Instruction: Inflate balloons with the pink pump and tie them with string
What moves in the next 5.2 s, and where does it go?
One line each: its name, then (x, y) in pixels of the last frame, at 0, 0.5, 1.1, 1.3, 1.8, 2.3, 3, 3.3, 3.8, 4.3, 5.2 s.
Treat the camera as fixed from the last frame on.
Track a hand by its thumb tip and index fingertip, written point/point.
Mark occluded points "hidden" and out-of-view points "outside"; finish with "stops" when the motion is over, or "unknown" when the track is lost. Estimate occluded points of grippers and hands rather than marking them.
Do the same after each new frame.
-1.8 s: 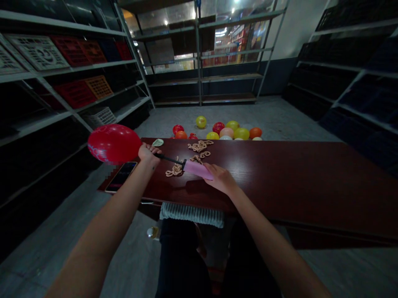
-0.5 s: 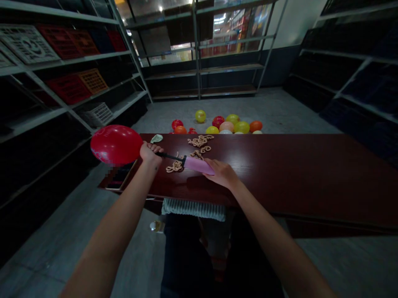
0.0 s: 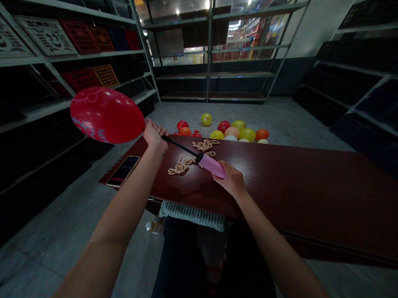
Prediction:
red printed balloon: (107, 115) (150, 125) (116, 127) (117, 123) (154, 127) (127, 131) (155, 107) (157, 119) (118, 125) (130, 128) (128, 103)
pink hand pump: (206, 161) (210, 163) (200, 166) (201, 164) (211, 161) (200, 166) (212, 158) (212, 161) (201, 162) (211, 160) (209, 178)
left hand: (146, 116)/(153, 129) (183, 132)/(187, 143) (150, 129)/(152, 137) (147, 123)/(151, 132) (184, 130)/(189, 140) (159, 135)/(159, 141) (183, 120)/(188, 131) (188, 128)/(191, 137) (154, 131)/(153, 136) (168, 128)/(173, 138) (166, 115)/(158, 120)
right hand: (215, 173)/(217, 163) (214, 172)/(217, 162) (209, 176)/(212, 165) (210, 174)/(213, 164) (214, 171)/(219, 161) (209, 175)/(213, 165) (216, 170)/(221, 160) (215, 170)/(219, 161) (210, 173)/(214, 164) (219, 169)/(223, 160) (216, 194)/(210, 197)

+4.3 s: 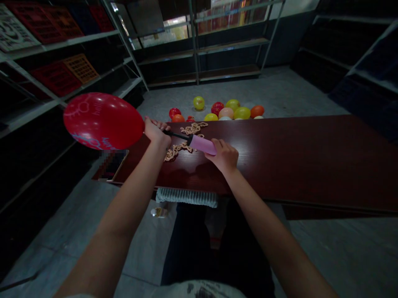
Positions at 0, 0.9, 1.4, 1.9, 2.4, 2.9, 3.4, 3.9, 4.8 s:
red printed balloon: (103, 121) (94, 93) (78, 76) (93, 108) (103, 131) (93, 105) (84, 135) (92, 108) (110, 133)
pink hand pump: (198, 143) (193, 160) (194, 136) (199, 134) (201, 142) (196, 142) (204, 147) (197, 145) (205, 153)
left hand: (148, 116)/(154, 126) (141, 102)/(133, 108) (140, 88)/(149, 106) unknown
right hand: (208, 152)/(212, 142) (195, 175)/(193, 179) (191, 152)/(197, 138) (218, 147)/(215, 128) (215, 155)/(214, 136) (206, 153)/(207, 134) (221, 158)/(220, 141) (204, 157)/(204, 139) (218, 162)/(216, 150)

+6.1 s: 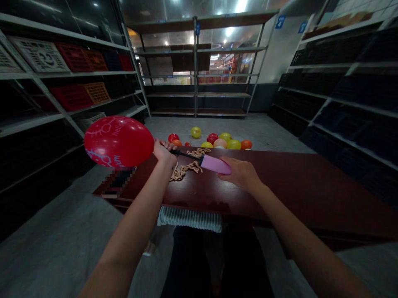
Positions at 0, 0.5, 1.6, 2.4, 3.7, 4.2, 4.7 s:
red printed balloon: (119, 142) (127, 144) (131, 148) (120, 152) (132, 137) (137, 138) hidden
pink hand pump: (210, 163) (207, 163) (212, 170) (216, 170) (226, 159) (216, 155) (225, 160)
left hand: (159, 139)/(162, 146) (166, 140)/(172, 148) (176, 142)/(181, 154) (156, 145)/(158, 150) (169, 133)/(170, 138) (179, 131)/(185, 139) unknown
right hand: (219, 173)/(219, 160) (213, 172)/(215, 160) (215, 180)/(219, 170) (226, 182)/(229, 171) (238, 171)/(240, 161) (224, 165)/(226, 154) (238, 170)/(239, 159)

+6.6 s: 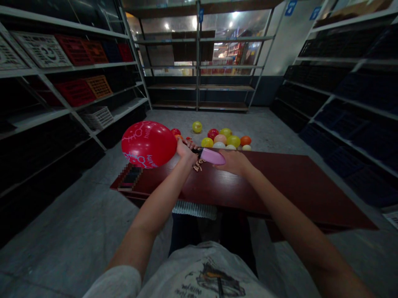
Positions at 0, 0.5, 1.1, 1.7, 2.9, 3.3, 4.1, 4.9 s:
red printed balloon: (149, 145) (134, 140) (142, 139) (131, 143) (151, 122) (129, 113) (162, 118) (159, 112)
pink hand pump: (210, 156) (214, 158) (213, 156) (214, 158) (209, 147) (216, 153) (209, 159) (214, 163)
left hand: (181, 137)/(185, 144) (166, 137)/(167, 142) (177, 136)/(182, 143) (165, 138)/(166, 142) (183, 124)/(186, 134) (168, 118)/(169, 125) (190, 129)/(190, 138) (187, 125)/(188, 133)
right hand: (214, 164)/(218, 156) (222, 167)/(224, 160) (217, 164)/(221, 155) (222, 167)/(225, 157) (206, 150)/(208, 140) (217, 160)/(218, 150) unknown

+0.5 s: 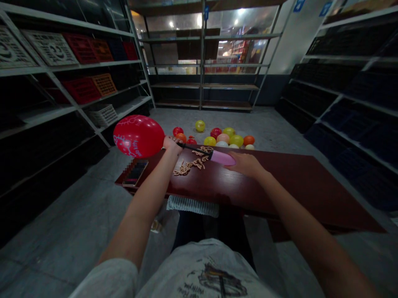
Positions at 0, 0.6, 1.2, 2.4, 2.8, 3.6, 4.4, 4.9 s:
red printed balloon: (139, 137) (147, 136) (136, 140) (156, 119) (135, 110) (167, 115) (163, 109) (171, 117)
pink hand pump: (217, 156) (216, 154) (217, 156) (213, 146) (219, 151) (213, 157) (218, 161) (217, 157)
left hand: (170, 134)/(171, 140) (181, 133)/(186, 141) (169, 135)/(170, 139) (187, 122)/(190, 131) (172, 115)/(173, 123) (194, 127)/(194, 136) (191, 123)/(192, 131) (198, 130)/(198, 136)
right hand: (225, 166)/(227, 158) (220, 162)/(224, 154) (225, 165)/(228, 155) (210, 148)/(212, 138) (220, 158)/(222, 148) unknown

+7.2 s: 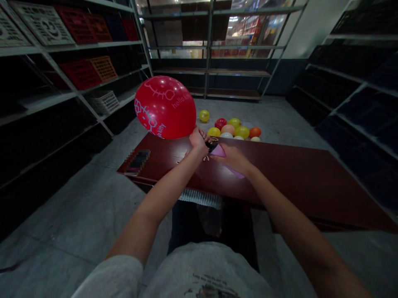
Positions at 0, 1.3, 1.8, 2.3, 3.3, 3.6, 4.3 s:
red printed balloon: (165, 108) (170, 120) (145, 109) (145, 114) (139, 111) (154, 117) (144, 119)
pink hand pump: (220, 151) (220, 159) (218, 151) (206, 147) (218, 153) (214, 151) (219, 154)
left hand: (197, 124)/(200, 134) (201, 129)/(202, 137) (178, 117)/(179, 122) (180, 122)/(183, 129) (173, 119)/(175, 126) (188, 125)/(190, 133) (179, 123)/(178, 128)
right hand: (211, 156)/(214, 149) (212, 158)/(214, 155) (216, 159)/(220, 151) (202, 153)/(205, 146) (215, 159)/(219, 153) (208, 156)/(213, 149) (215, 160)/(220, 152)

